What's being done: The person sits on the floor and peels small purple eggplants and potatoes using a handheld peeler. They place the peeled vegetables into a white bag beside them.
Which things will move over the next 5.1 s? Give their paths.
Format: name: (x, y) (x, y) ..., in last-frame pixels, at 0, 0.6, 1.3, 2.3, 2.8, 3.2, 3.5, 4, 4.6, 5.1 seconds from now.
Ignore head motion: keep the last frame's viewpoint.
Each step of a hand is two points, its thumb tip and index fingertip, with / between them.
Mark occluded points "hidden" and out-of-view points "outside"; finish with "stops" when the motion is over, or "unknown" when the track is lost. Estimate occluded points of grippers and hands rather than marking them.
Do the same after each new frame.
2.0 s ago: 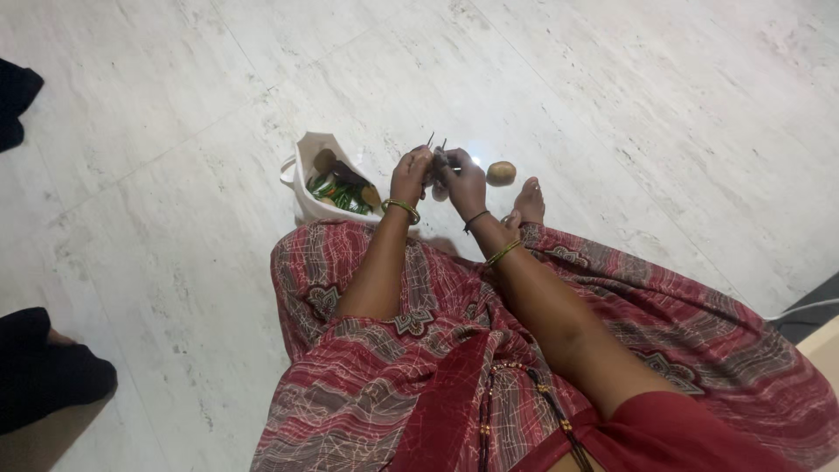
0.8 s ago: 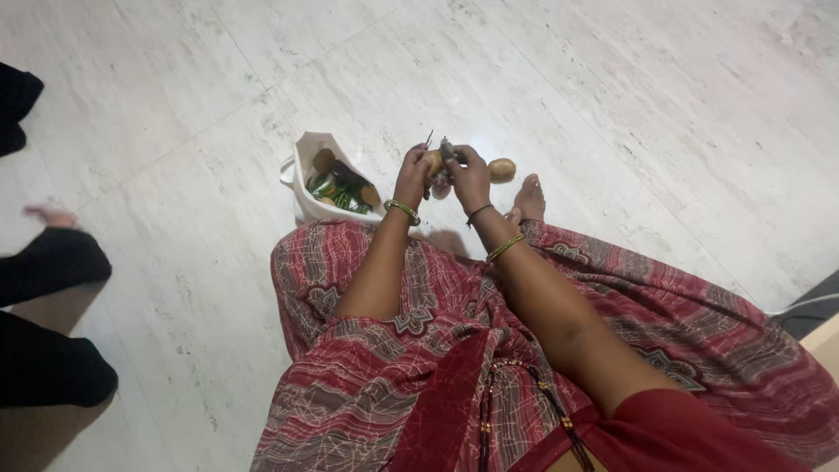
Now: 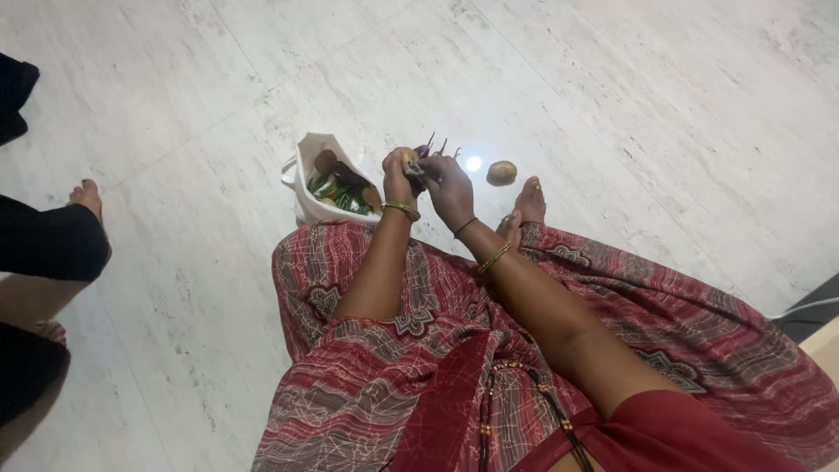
brown potato: (406, 157) (442, 168) (408, 158) (433, 163) (425, 161) (421, 157) (428, 159) (416, 154) (436, 163) (425, 154)
small grey peeler: (414, 168) (453, 153) (422, 166) (452, 152) (442, 156) (438, 157) (442, 155) (432, 158) (456, 143) (442, 152)
left hand: (393, 154)/(403, 152) (442, 159)/(439, 158) (403, 149)/(403, 153) (435, 163)/(436, 156) (423, 160)/(423, 155) (419, 157)/(414, 152) (419, 157)/(426, 152) (411, 157)/(407, 148) (426, 157)/(434, 149) (428, 157)/(427, 143)
right hand: (424, 177)/(422, 163) (456, 161)/(455, 150) (427, 176)/(425, 162) (455, 160)/(455, 150) (445, 160)/(446, 150) (442, 163)/(443, 152) (443, 159)/(446, 151) (437, 167)/(436, 152) (455, 153)/(456, 141) (444, 163)/(444, 150)

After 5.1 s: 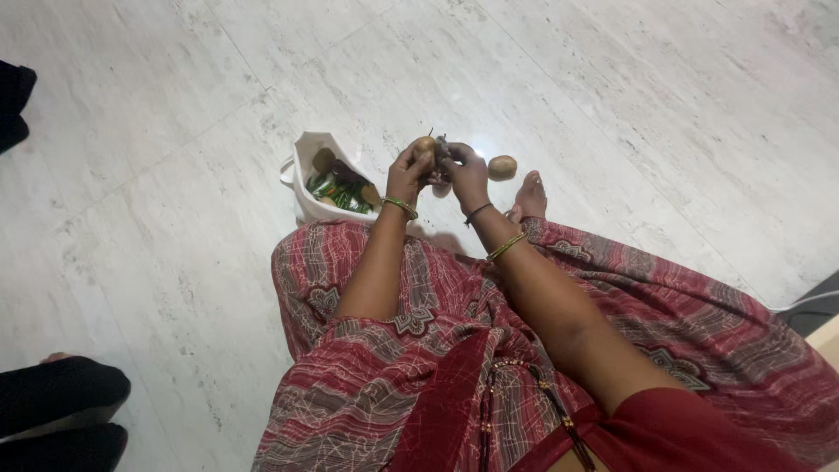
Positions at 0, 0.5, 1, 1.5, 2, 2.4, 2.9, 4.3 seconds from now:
small grey peeler: (442, 148) (426, 157) (439, 146) (445, 144) (425, 156) (446, 147) (431, 154) (434, 156)
left hand: (427, 153)/(427, 140) (411, 150)/(418, 148) (426, 153)/(427, 147) (428, 155)/(428, 152) (408, 148)/(409, 148) (420, 152)/(425, 150) (419, 152)/(411, 146) (423, 156)/(414, 146)
right hand: (443, 160)/(443, 146) (431, 165)/(432, 152) (445, 156)/(446, 143) (448, 153)/(448, 142) (429, 168)/(428, 157) (448, 158)/(448, 148) (438, 164)/(437, 152) (439, 167)/(438, 158)

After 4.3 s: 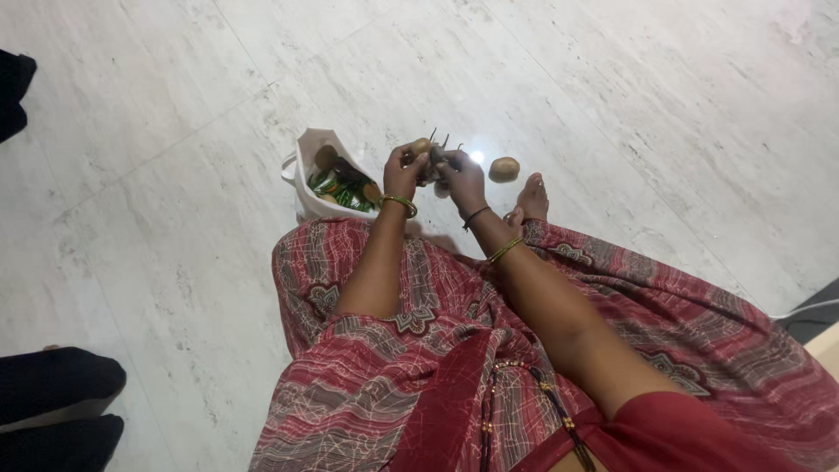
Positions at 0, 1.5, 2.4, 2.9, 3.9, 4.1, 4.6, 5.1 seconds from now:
brown potato: (419, 149) (415, 151) (413, 149) (440, 160) (425, 151) (416, 147) (434, 159) (434, 151)
small grey peeler: (437, 155) (429, 159) (430, 158) (454, 143) (441, 147) (427, 156) (450, 140) (452, 140)
left hand: (425, 155)/(417, 145) (420, 150)/(425, 144) (419, 151)/(407, 145) (434, 152)/(437, 150) (431, 152)/(433, 145) (412, 148)/(407, 144) (424, 152)/(434, 153) (427, 148)/(425, 144)
right hand: (441, 166)/(440, 157) (435, 168)/(433, 157) (436, 167)/(436, 155) (455, 153)/(454, 145) (447, 157)/(447, 145) (435, 166)/(433, 153) (453, 151)/(453, 141) (452, 152)/(454, 145)

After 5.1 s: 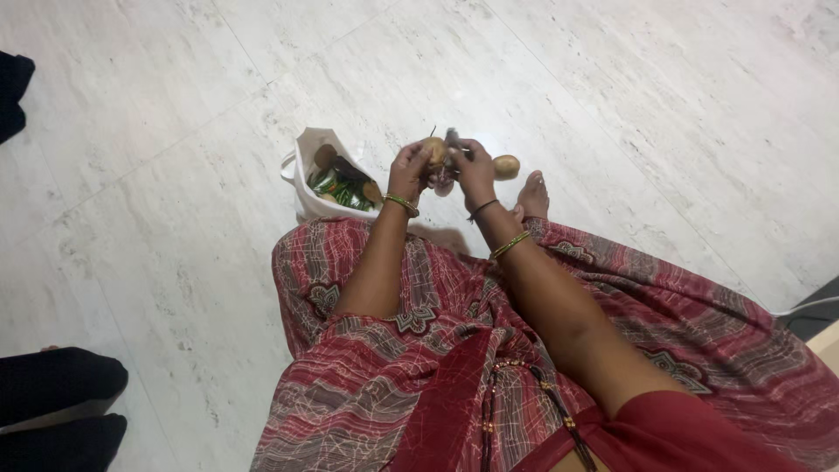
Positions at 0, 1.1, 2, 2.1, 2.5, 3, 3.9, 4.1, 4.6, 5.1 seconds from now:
brown potato: (434, 151) (418, 147) (413, 147) (412, 147) (435, 155) (421, 148) (436, 157) (431, 161) (439, 163) (425, 156)
small grey peeler: (452, 139) (438, 148) (430, 154) (429, 155) (452, 142) (437, 153) (454, 145) (446, 153) (451, 149) (441, 151)
left hand: (427, 148)/(425, 144) (420, 147)/(410, 140) (414, 142)/(415, 139) (411, 142)/(409, 141) (427, 151)/(429, 144) (413, 145)/(419, 142) (428, 152)/(434, 148) (424, 152)/(434, 158) (441, 163)/(444, 161) (429, 154)/(427, 154)
right hand: (452, 151)/(454, 144) (439, 159)/(440, 150) (434, 164)/(435, 154) (432, 166)/(433, 156) (451, 152)/(452, 145) (439, 163)/(439, 151) (453, 155)/(453, 148) (449, 161)/(449, 154) (453, 157)/(452, 150) (444, 160)/(447, 150)

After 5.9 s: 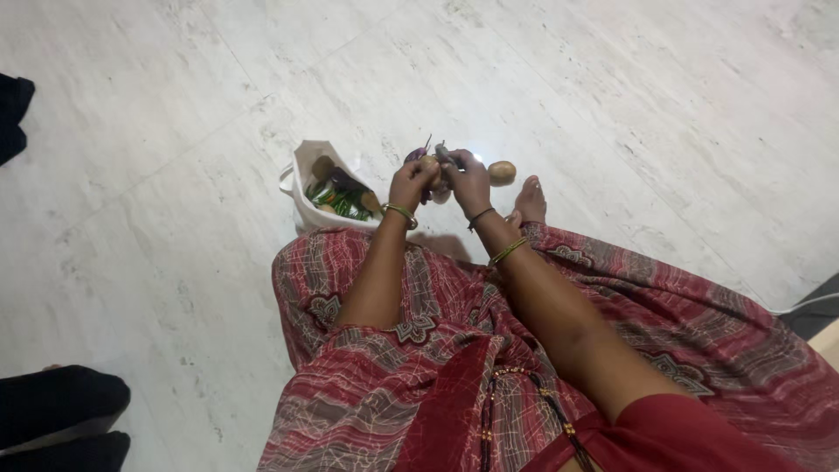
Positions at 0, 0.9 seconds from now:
brown potato: (429, 165) (411, 164)
small grey peeler: (443, 155) (428, 165)
left hand: (434, 165)/(434, 168) (414, 158)/(417, 165)
right hand: (445, 164)/(446, 156) (431, 177)/(431, 167)

